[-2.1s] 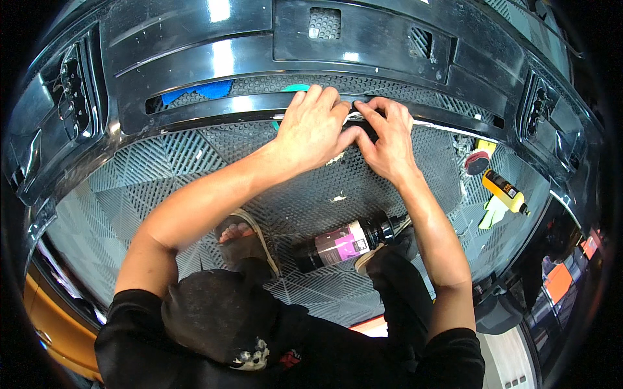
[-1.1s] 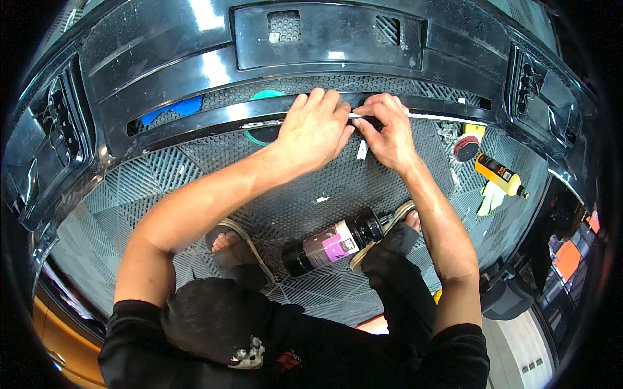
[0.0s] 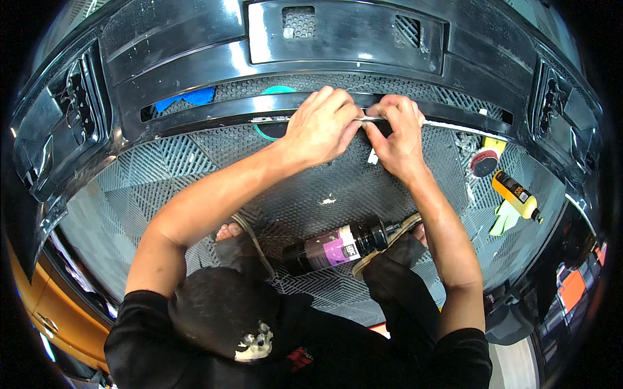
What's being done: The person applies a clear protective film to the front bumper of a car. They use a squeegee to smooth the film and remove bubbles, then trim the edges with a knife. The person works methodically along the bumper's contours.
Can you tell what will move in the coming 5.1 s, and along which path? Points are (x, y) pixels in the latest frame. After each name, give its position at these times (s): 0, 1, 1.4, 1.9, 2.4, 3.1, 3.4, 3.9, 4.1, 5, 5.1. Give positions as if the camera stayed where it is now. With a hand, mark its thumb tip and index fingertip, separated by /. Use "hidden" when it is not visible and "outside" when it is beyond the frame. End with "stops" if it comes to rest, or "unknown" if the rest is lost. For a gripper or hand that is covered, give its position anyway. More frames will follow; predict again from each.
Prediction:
left hand: (355, 128)/(358, 115) (356, 128)/(354, 121) (355, 128)/(355, 121) (355, 130)/(355, 122) (355, 129)/(354, 122) (353, 129)/(357, 114) (355, 128)/(362, 115) (352, 139)/(355, 128) (350, 152)/(358, 137) (367, 127)/(370, 109) (367, 128)/(370, 113)
right hand: (367, 127)/(369, 113) (369, 127)/(367, 122) (367, 130)/(367, 123) (365, 129)/(362, 116) (365, 128)/(365, 120) (366, 131)/(367, 123) (367, 133)/(369, 124) (371, 133)/(374, 105) (375, 132)/(372, 107) (381, 132)/(379, 106) (380, 129)/(378, 110)

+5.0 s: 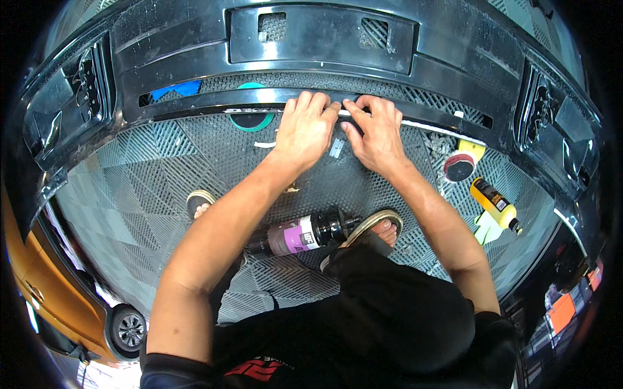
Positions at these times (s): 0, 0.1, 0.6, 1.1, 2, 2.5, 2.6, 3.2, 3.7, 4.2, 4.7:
left hand: (333, 122)/(337, 106) (333, 124)/(337, 110) (334, 122)/(335, 115) (333, 120)/(334, 104) (330, 124)/(332, 115) (334, 125)/(334, 112) (334, 126)/(334, 114) (333, 126)/(330, 117) (332, 123)/(333, 108) (333, 124)/(332, 118) (333, 128)/(331, 120)
right hand: (347, 129)/(346, 104) (346, 126)/(345, 107) (348, 124)/(349, 116) (345, 123)/(342, 110) (343, 127)/(340, 110) (342, 125)/(341, 118) (341, 125)/(341, 118) (343, 128)/(341, 112) (344, 125)/(343, 115) (344, 124)/(344, 117) (345, 127)/(346, 120)

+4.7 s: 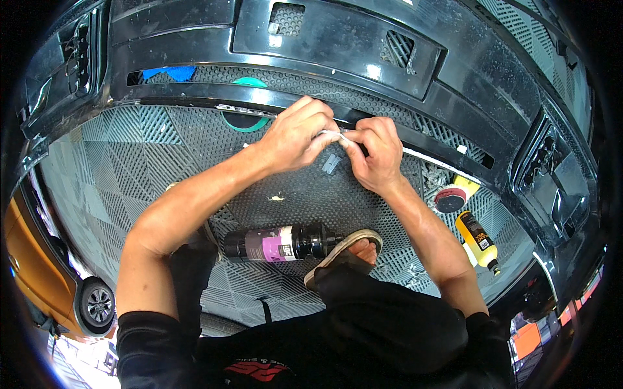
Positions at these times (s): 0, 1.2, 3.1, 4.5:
white adhesive tape strip: (335, 134) (358, 135) (353, 136) (348, 134)
left hand: (331, 142)/(331, 134) (349, 142)/(358, 124) (348, 143)/(347, 137) (349, 143)/(354, 128)
right hand: (344, 143)/(347, 136) (364, 142)/(362, 130) (361, 144)/(355, 129) (357, 143)/(360, 137)

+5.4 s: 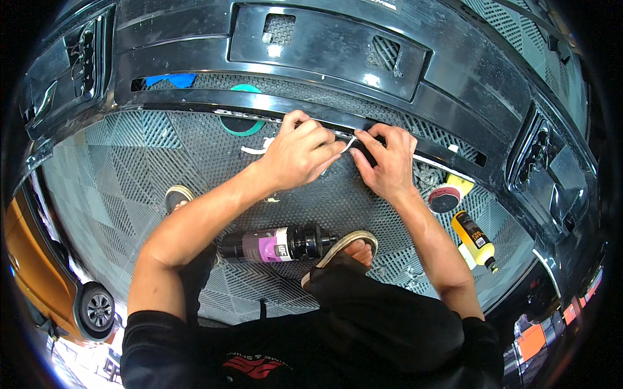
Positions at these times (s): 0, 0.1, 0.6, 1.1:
white adhesive tape strip: (349, 143) (348, 141) (362, 142) (362, 140)
left hand: (335, 159)/(339, 149) (334, 167)/(344, 152) (352, 148)/(360, 129) (350, 145)/(358, 137)

